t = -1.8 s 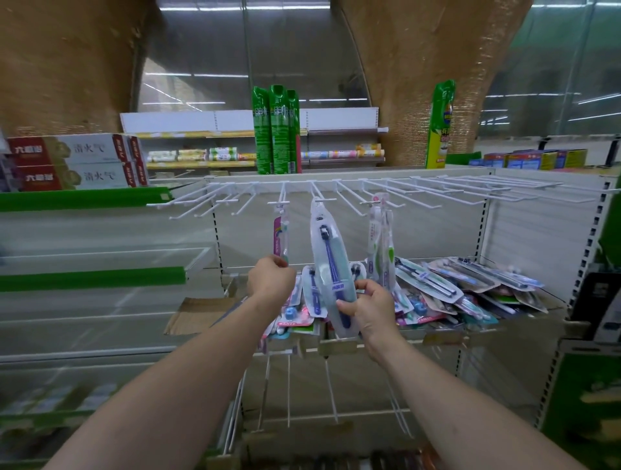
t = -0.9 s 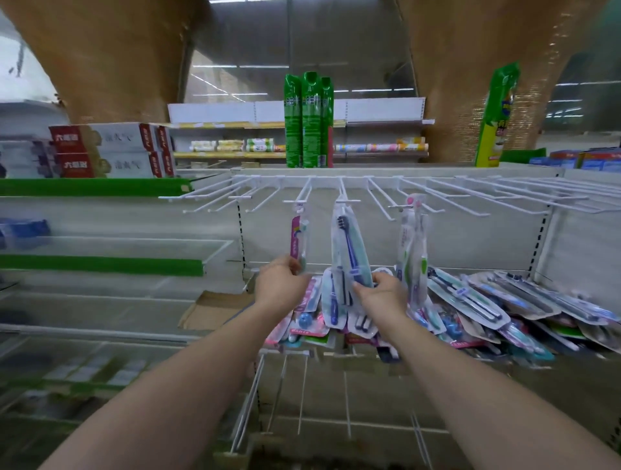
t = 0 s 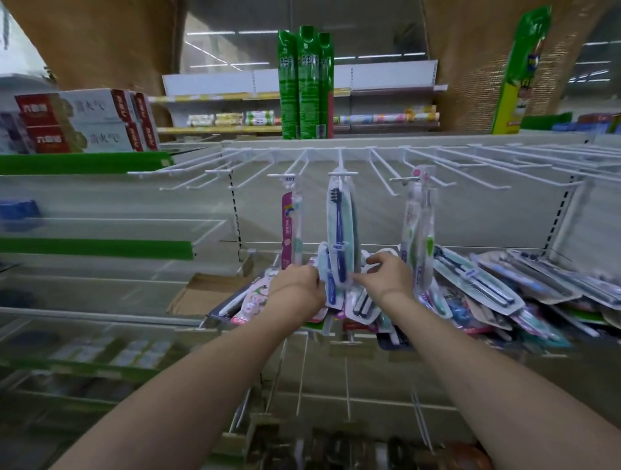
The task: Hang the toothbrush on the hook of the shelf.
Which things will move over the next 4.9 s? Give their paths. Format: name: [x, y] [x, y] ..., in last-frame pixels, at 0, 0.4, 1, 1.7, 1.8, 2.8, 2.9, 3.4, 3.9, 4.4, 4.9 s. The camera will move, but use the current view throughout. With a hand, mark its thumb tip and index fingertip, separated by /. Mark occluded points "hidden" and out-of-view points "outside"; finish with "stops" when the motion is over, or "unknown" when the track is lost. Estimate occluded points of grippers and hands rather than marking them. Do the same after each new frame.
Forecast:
blue toothbrush in oval pack: [328, 279] [328, 279] [327, 279] [328, 290] [326, 292] [322, 315] [320, 318] [308, 338] [302, 339] [301, 308] [315, 290]
twin pack of dark toothbrushes: [367, 296] [367, 296] [373, 280] [373, 302] [370, 310] [340, 368] [334, 379] [333, 395] [328, 397] [329, 362] [341, 331]
left hand: [322, 276]/[312, 282] [336, 282]/[321, 286] [330, 280]/[319, 286] [331, 277]/[323, 287] [326, 287]/[319, 292] [328, 327]/[321, 322] [327, 330]/[319, 324] [307, 358]/[302, 344] [295, 373]/[300, 341] [305, 339]/[303, 310] [317, 326]/[313, 300]
right hand: [349, 271]/[365, 262] [362, 283]/[382, 288] [360, 289]/[387, 279] [376, 295]/[382, 300] [379, 298]/[384, 303] [365, 321]/[371, 325] [366, 325]/[372, 328] [368, 334]/[372, 330] [368, 347]/[376, 336] [362, 335]/[372, 317] [361, 319]/[370, 301]

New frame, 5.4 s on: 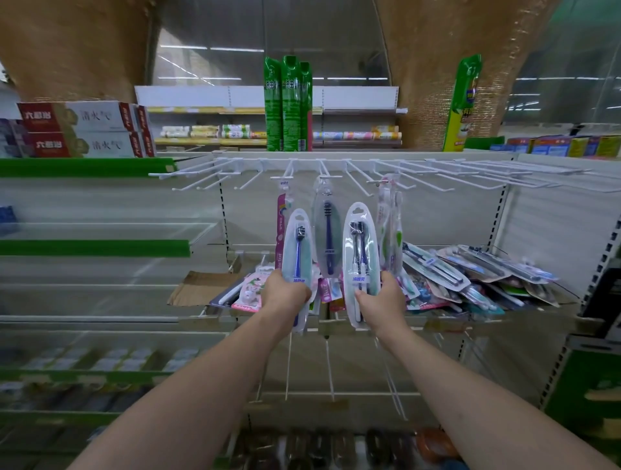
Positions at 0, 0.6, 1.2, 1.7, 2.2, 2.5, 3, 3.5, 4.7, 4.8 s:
blue toothbrush in oval pack: [298, 268] [291, 263] [295, 260] [304, 257] [320, 256] [324, 253] [323, 254] [322, 251] [323, 230] [322, 229]
twin pack of dark toothbrushes: [360, 264] [333, 241] [331, 234] [333, 224] [329, 193] [329, 193] [329, 193] [329, 193] hidden hidden
left hand: [305, 295]/[294, 277] [296, 291]/[289, 272] [305, 290]/[295, 268] [315, 288]/[306, 267] [328, 291]/[321, 266] [334, 290]/[325, 266] [336, 290]/[323, 265] [332, 286]/[321, 261] [334, 258]/[321, 246] [332, 258]/[320, 245]
right hand: [355, 290]/[363, 276] [331, 273]/[337, 259] [328, 259]/[331, 254] [324, 252]/[332, 258] [334, 269]/[346, 261] [347, 270]/[353, 261] [345, 272]/[351, 264] [347, 274]/[351, 268] [343, 255]/[352, 249] [344, 256]/[353, 250]

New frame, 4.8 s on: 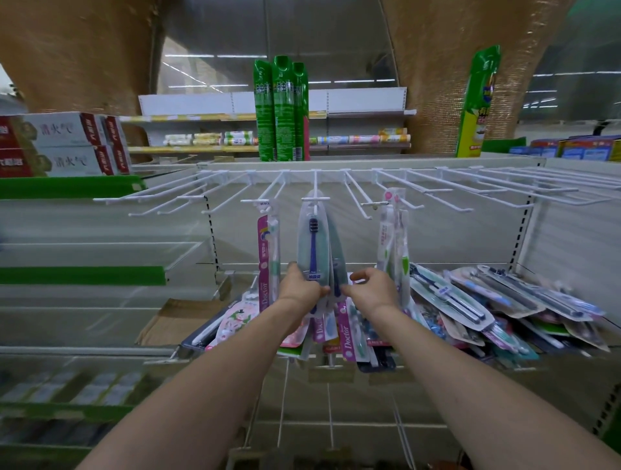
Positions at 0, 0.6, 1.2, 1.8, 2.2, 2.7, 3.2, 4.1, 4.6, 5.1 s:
left hand: [325, 288]/[311, 272] [326, 293]/[309, 283] [300, 316]/[285, 300] [248, 333]/[237, 322] [223, 340]/[218, 326] [287, 338]/[286, 324] [348, 335]/[341, 322] [332, 348]/[334, 335] [336, 362]/[336, 342] [355, 375]/[338, 345]
right hand: [340, 286]/[350, 278] [335, 295]/[343, 291] [325, 324]/[333, 319] [291, 343]/[300, 338] [280, 341]/[288, 333] [332, 343]/[342, 337] [368, 326]/[372, 319] [346, 331]/[353, 322] [338, 344]/[351, 338] [356, 355]/[357, 331]

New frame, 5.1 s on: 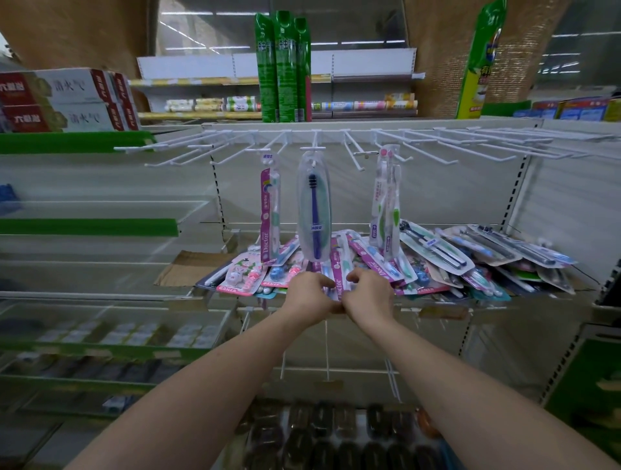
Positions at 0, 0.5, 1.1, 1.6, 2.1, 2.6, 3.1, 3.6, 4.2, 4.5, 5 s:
pink-packaged toothbrush with blue handle: [324, 270] [320, 278] [325, 288] [319, 303] [329, 308] [325, 331] [256, 300] [230, 242] [223, 233] [225, 226] [233, 216]
pink-packaged toothbrush with green handle: [341, 269] [340, 278] [343, 285] [349, 305] [352, 318] [355, 330] [316, 311] [270, 244] [271, 226] [270, 225] [272, 209]
left hand: [347, 308]/[333, 286] [335, 299]/[327, 298] [330, 301]/[326, 297] [317, 322]/[328, 308] [332, 323]/[337, 314] [347, 355]/[331, 342] [285, 331]/[273, 306] [241, 278]/[239, 256] [229, 266]/[228, 246] [231, 260]/[229, 240] [241, 248]/[238, 230]
right hand: [348, 294]/[350, 275] [339, 291]/[346, 285] [345, 291]/[352, 291] [351, 309]/[357, 308] [353, 323]/[353, 327] [361, 332]/[358, 339] [321, 322]/[323, 315] [269, 268]/[279, 251] [276, 250]/[285, 232] [273, 245]/[286, 227] [273, 219]/[287, 215]

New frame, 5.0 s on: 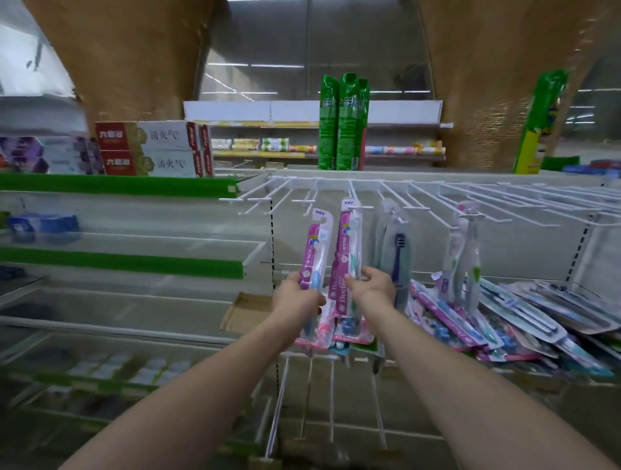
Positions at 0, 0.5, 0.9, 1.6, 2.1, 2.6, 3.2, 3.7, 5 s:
pink-packaged toothbrush with blue handle: [314, 266] [323, 269] [340, 278] [347, 265] [346, 255] [341, 256] stops
pink-packaged toothbrush with green handle: [348, 260] [347, 260] [347, 230] hidden hidden hidden hidden hidden hidden
wide pink children's toothbrush pack: [319, 328] [319, 328] [319, 328] [319, 328] [319, 328] [319, 328] [319, 328] [314, 318] [307, 314]
left hand: [321, 300]/[318, 280] [329, 304]/[326, 285] [343, 322]/[340, 296] [361, 295]/[350, 277] [351, 263]/[345, 271] [315, 286]/[316, 279] [306, 297]/[309, 294] [317, 305]/[304, 309] [301, 296]/[297, 293]
right hand: [350, 270]/[360, 265] [351, 278]/[359, 277] [359, 288]/[363, 287] [371, 288]/[372, 290] [362, 282]/[363, 286] [353, 308]/[353, 304] [336, 300]/[348, 304] [344, 302]/[351, 303] [366, 318]/[372, 317]

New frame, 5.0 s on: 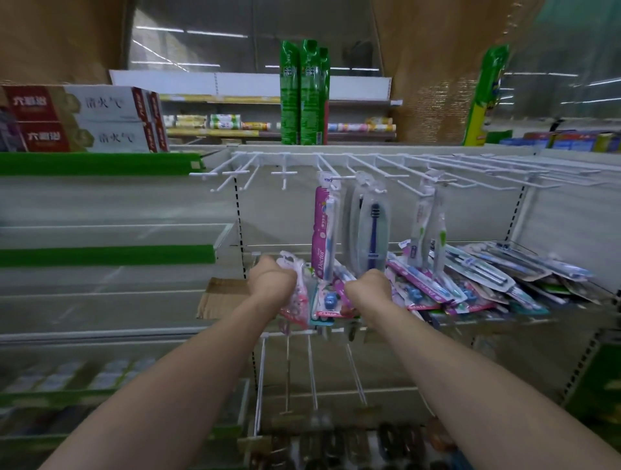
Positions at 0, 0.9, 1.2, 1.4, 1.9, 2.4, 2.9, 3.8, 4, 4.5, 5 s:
wide pink children's toothbrush pack: [294, 289] [296, 311] [307, 315] [310, 313] [314, 320] [312, 323] [293, 294] [294, 282] [299, 284] [287, 280] [282, 289]
pink-packaged toothbrush with light blue handle: [345, 278] [355, 295] [363, 295] [363, 296] [358, 307] [353, 317] [342, 272] [344, 248] [347, 249] [335, 239] [330, 234]
left hand: [282, 273]/[277, 270] [286, 292]/[279, 279] [299, 292]/[293, 285] [304, 292]/[298, 282] [305, 299]/[298, 287] [304, 299]/[300, 287] [283, 279]/[285, 269] [286, 269]/[290, 257] [289, 270]/[292, 260] [278, 269]/[283, 256] [277, 278]/[278, 265]
right hand: [349, 287]/[354, 286] [373, 316]/[369, 309] [382, 327]/[377, 312] [373, 321]/[375, 309] [367, 345]/[367, 327] [357, 357]/[357, 338] [339, 316]/[348, 295] [348, 290]/[348, 274] [351, 289]/[351, 274] [334, 267]/[339, 273] [331, 283]/[339, 271]

